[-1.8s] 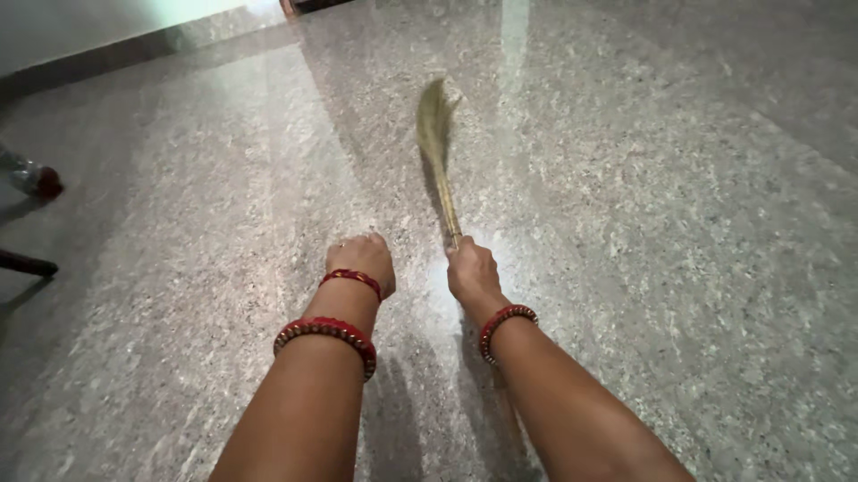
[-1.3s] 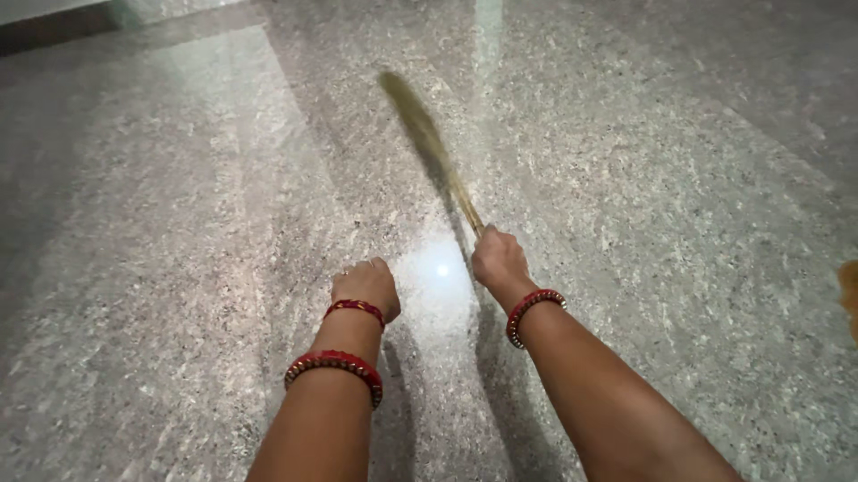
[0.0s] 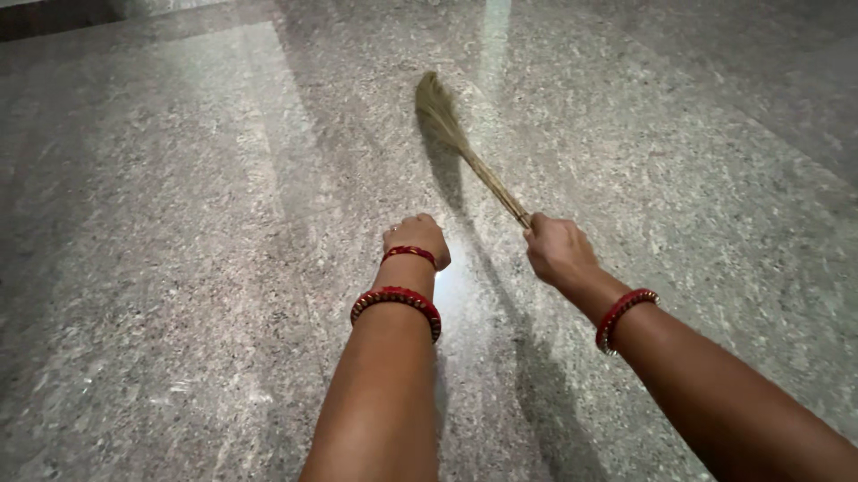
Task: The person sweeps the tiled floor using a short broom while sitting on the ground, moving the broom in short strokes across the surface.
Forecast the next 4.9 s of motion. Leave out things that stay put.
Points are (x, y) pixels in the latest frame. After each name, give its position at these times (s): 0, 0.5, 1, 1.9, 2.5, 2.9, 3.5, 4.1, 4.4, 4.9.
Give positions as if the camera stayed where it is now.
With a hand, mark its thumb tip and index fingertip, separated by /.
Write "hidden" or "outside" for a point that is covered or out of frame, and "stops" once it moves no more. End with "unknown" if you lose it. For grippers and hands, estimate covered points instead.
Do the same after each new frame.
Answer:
short grass broom: (485, 174) (415, 177) (404, 158) (357, 155) (392, 151) (358, 175) (347, 170) (352, 177) (316, 173) (350, 148)
left hand: (434, 251)/(418, 221) (428, 244)/(404, 218) (451, 232)/(427, 210) (369, 252)/(345, 223) (353, 251)/(332, 227) (369, 247)/(349, 223) (371, 248)/(349, 225) (375, 208)/(384, 210) (333, 229)/(323, 223) (347, 212)/(344, 201)
right hand: (527, 229)/(533, 237) (474, 222)/(481, 220) (454, 196)/(464, 198) (401, 188)/(410, 191) (428, 186)/(432, 191) (411, 205)/(413, 207) (392, 202)/(398, 206) (371, 199)/(366, 207) (366, 202)/(367, 213) (389, 186)/(389, 196)

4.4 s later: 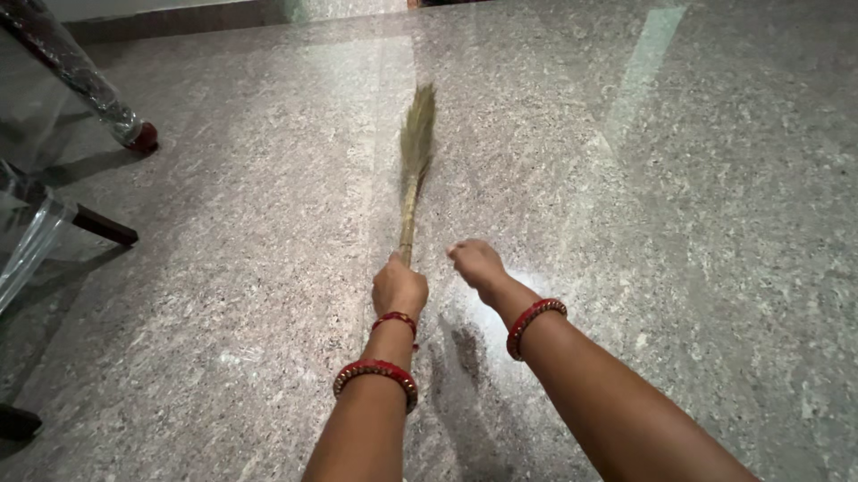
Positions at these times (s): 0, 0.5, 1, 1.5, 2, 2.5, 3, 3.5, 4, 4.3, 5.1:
short grass broom: (408, 212) (446, 198) (490, 198) (518, 204) (575, 217) (585, 214) (616, 218) (612, 211) (583, 216) (603, 199) (522, 201)
left hand: (409, 274)/(402, 262) (425, 264)/(426, 249) (466, 255)/(465, 240) (490, 261)/(486, 250) (536, 257)/(539, 247) (548, 255)/(549, 243) (581, 255)/(581, 240) (574, 255)/(579, 249) (559, 260)/(563, 236) (571, 249)/(573, 241) (534, 237)/(522, 218)
right hand: (451, 250)/(449, 259) (478, 238)/(476, 248) (536, 202)/(534, 220) (538, 222)/(541, 228) (559, 242)/(553, 248) (584, 233)/(578, 239) (620, 233)/(615, 247) (648, 235)/(649, 246) (599, 227)/(597, 239) (571, 221)/(568, 238) (549, 239)/(554, 231)

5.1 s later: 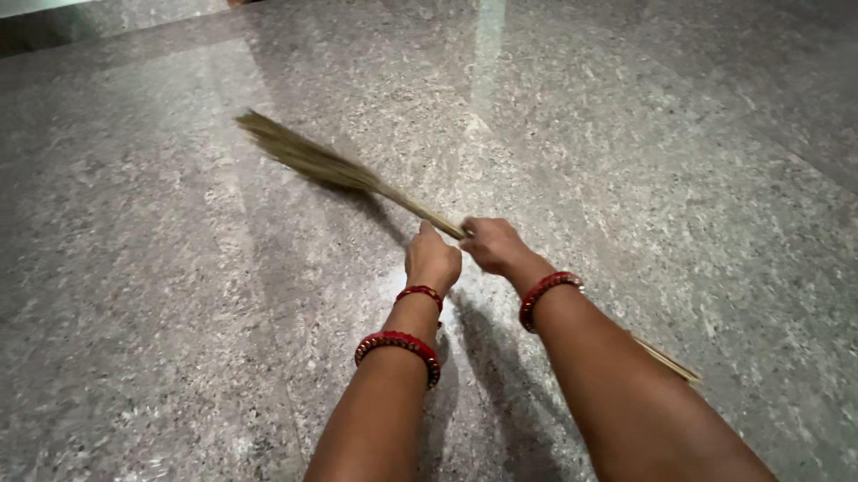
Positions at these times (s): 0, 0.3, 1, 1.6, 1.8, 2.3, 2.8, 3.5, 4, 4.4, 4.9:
short grass broom: (422, 212) (460, 178) (400, 185) (398, 182) (410, 191) (402, 191) (410, 187) (433, 159) (451, 158) (457, 157) (471, 144)
left hand: (447, 249)/(428, 231) (427, 250)/(404, 233) (424, 249)/(389, 227) (424, 252)/(395, 214) (424, 246)/(395, 209) (418, 228)/(384, 204) (414, 236)/(388, 209) (368, 237)/(344, 211) (435, 219)/(416, 183) (452, 193)/(433, 168) (475, 190)/(455, 160)
right hand: (461, 243)/(462, 233) (482, 218)/(484, 221) (444, 226)/(455, 229) (454, 226)/(466, 223) (453, 228)/(463, 225) (449, 224)/(460, 222) (461, 220)/(468, 220) (463, 194)/(471, 197) (478, 193)/(483, 201) (472, 189)/(473, 193) (482, 189)/(481, 194)

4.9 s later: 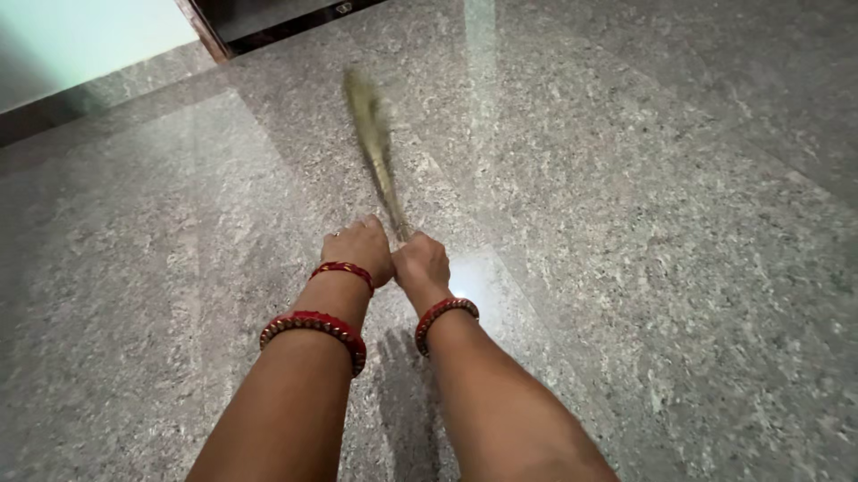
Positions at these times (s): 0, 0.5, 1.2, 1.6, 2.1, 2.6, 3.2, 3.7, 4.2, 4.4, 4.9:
short grass broom: (391, 201) (443, 195) (450, 190) (439, 194) (378, 195) (370, 188) (364, 176) (347, 171) (364, 153) (355, 170) (357, 153)
left hand: (383, 255)/(367, 223) (388, 244)/(382, 223) (389, 253)/(377, 226) (393, 233)/(389, 209) (370, 229)/(363, 210) (365, 235)/(362, 215) (372, 233)/(365, 208) (371, 223)/(356, 196) (386, 219)/(367, 194) (370, 217)/(353, 194) (359, 214)/(347, 199)
right hand: (404, 247)/(410, 250) (453, 229)/(458, 232) (459, 223)/(470, 228) (460, 229)/(472, 241) (414, 233)/(425, 237) (409, 224)/(420, 227) (409, 217)/(420, 217) (394, 213)/(392, 203) (408, 194)/(400, 175) (401, 203)/(392, 190) (401, 184)/(396, 179)

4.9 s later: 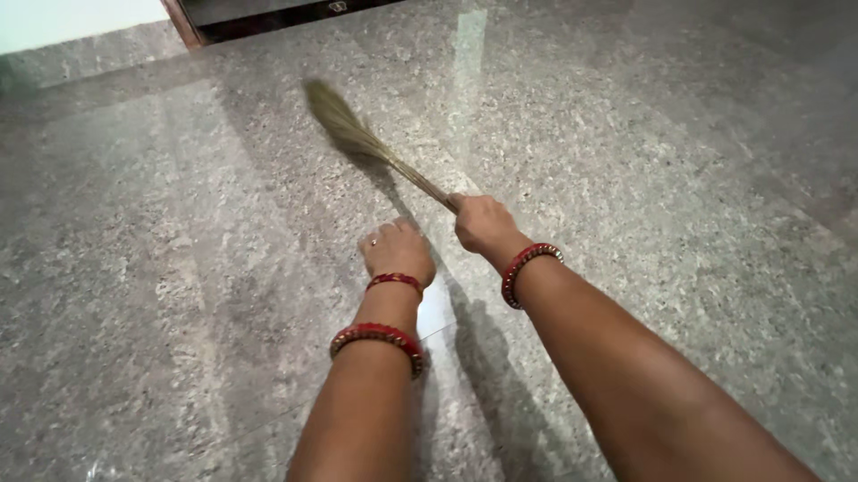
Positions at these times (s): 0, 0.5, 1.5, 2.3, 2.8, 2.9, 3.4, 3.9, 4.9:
short grass broom: (414, 177) (490, 170) (551, 181) (599, 178) (561, 170) (571, 166) (513, 164) (455, 159) (420, 134)
left hand: (418, 244)/(399, 226) (451, 237)/(434, 215) (499, 219)/(486, 200) (519, 229)/(507, 206) (519, 212)/(514, 189) (515, 208)/(509, 191) (483, 207)/(475, 186) (459, 197)/(453, 178) (448, 186)/(423, 167)
right hand: (464, 213)/(453, 206) (506, 206)/(501, 198) (566, 224)/(562, 225) (603, 213)/(601, 217) (583, 209)/(583, 211) (578, 202)/(580, 205) (539, 196)/(538, 198) (499, 188)/(498, 191) (460, 167)/(467, 170)

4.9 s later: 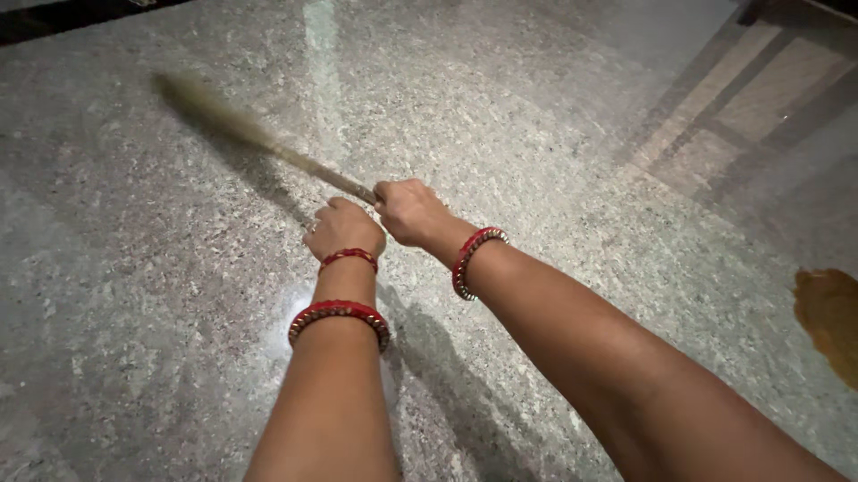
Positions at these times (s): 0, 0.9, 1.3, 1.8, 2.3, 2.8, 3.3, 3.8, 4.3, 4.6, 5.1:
short grass broom: (322, 173) (273, 156) (225, 174) (263, 148) (305, 132) (304, 131) (291, 137) (309, 132) (355, 117) (346, 122) (381, 139)
left hand: (368, 224)/(331, 207) (282, 240)/(249, 219) (235, 253)/(203, 232) (286, 217)/(245, 199) (299, 182)/(264, 168) (300, 174)/(280, 163) (289, 186)/(281, 184) (300, 182)/(279, 177) (347, 160)/(330, 151) (335, 159)/(330, 154) (360, 171)/(352, 169)
right hand: (379, 202)/(385, 202) (317, 193)/(323, 197) (285, 196)/(284, 199) (296, 178)/(300, 182) (306, 159)/(306, 165) (303, 159)/(308, 167) (301, 169)/(308, 181) (374, 138)/(382, 153) (423, 80)/(426, 83) (425, 135)/(426, 132) (412, 130)/(423, 131)

